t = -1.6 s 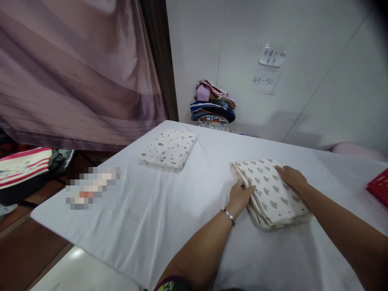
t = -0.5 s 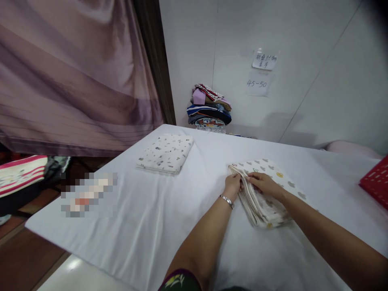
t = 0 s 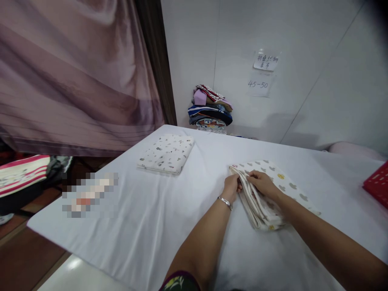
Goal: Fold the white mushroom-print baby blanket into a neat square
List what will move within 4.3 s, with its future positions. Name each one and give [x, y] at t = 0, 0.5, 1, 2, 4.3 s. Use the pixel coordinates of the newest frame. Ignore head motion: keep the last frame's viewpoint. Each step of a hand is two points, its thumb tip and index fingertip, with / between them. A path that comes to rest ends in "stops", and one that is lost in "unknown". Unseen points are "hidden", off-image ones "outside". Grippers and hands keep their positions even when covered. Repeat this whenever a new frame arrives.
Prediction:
white mushroom-print baby blanket: [271, 192] [271, 192] [271, 192] [271, 192] [263, 193]
right hand: [247, 177]/[248, 180] [247, 176]/[248, 180] [246, 179]/[245, 178] [252, 181]/[249, 181] [262, 161]/[268, 160]

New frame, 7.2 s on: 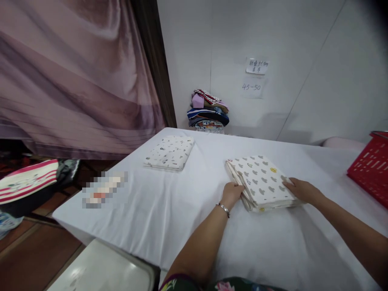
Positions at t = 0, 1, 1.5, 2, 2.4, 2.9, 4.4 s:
white mushroom-print baby blanket: [260, 181] [261, 181] [261, 181] [261, 180] [260, 180] [260, 180] [270, 196]
left hand: [243, 189]/[241, 192] [239, 184]/[241, 189] [239, 185]/[241, 189] [240, 181]/[241, 189] [241, 184]/[242, 189] [241, 184]/[242, 190] [260, 211]/[256, 210]
right hand: [284, 182]/[286, 180] [249, 186]/[244, 187] [245, 187]/[239, 186] [243, 182]/[244, 189] [235, 167]/[232, 163] [230, 167]/[229, 162] [294, 193]/[294, 183]

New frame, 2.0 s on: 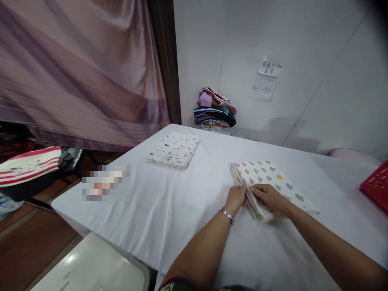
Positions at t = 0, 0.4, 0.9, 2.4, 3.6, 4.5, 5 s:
white mushroom-print baby blanket: [270, 187] [268, 187] [267, 187] [278, 205] [266, 191] [270, 197] [270, 196]
left hand: [246, 186]/[248, 194] [248, 189]/[248, 195] [247, 189]/[248, 195] [267, 220]/[263, 219] [226, 196]/[227, 195] [232, 202]/[238, 196] [236, 197]/[238, 195]
right hand: [251, 188]/[251, 194] [242, 171]/[239, 166] [237, 171]/[235, 164] [305, 204]/[304, 193] [290, 228]/[276, 210] [260, 213]/[254, 205] [259, 209]/[254, 203]

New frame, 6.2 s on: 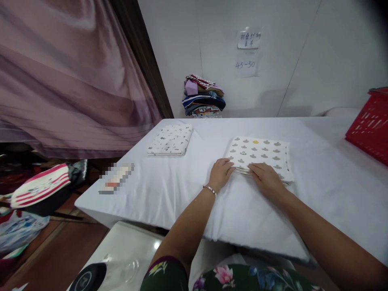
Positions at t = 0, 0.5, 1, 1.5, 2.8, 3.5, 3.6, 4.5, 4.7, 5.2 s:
left hand: [234, 168]/[235, 164] [239, 173]/[241, 164] [241, 170]/[242, 165] [241, 171]/[243, 163] [243, 172]/[243, 172] [246, 175]/[247, 170] [247, 175]/[249, 169] [259, 177]/[257, 174] [262, 176]/[262, 175] [265, 179]/[262, 181]
right hand: [251, 172]/[247, 167] [251, 171]/[247, 167] [253, 175]/[247, 165] [256, 171]/[252, 165] [256, 169]/[253, 164] [276, 175]/[265, 165] [284, 174]/[274, 164] [285, 171]/[277, 169] [284, 170]/[278, 170] [285, 173]/[275, 170]

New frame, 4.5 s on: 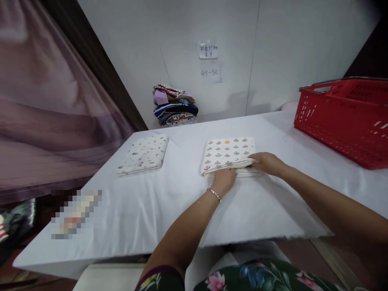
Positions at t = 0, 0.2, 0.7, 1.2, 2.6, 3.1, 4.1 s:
right hand: [254, 164]/[248, 163] [253, 163]/[249, 164] [255, 165]/[247, 164] [252, 165]/[246, 166] [257, 178]/[247, 168] [236, 174]/[228, 167] [234, 170]/[227, 166]

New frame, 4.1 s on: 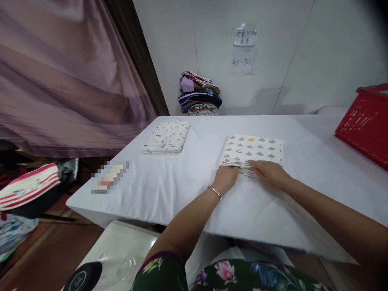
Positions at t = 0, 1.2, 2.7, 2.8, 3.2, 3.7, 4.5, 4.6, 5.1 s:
left hand: [234, 172]/[236, 167] [242, 173]/[243, 174] [270, 180]/[269, 180] [262, 180]/[262, 180] [235, 178]/[228, 172] [229, 176]/[228, 173] [225, 166]/[228, 163] [225, 165]/[228, 164] [224, 168]/[225, 165]
right hand: [255, 169]/[247, 163] [252, 150]/[250, 145] [260, 146]/[259, 141] [260, 146]/[259, 141] unknown

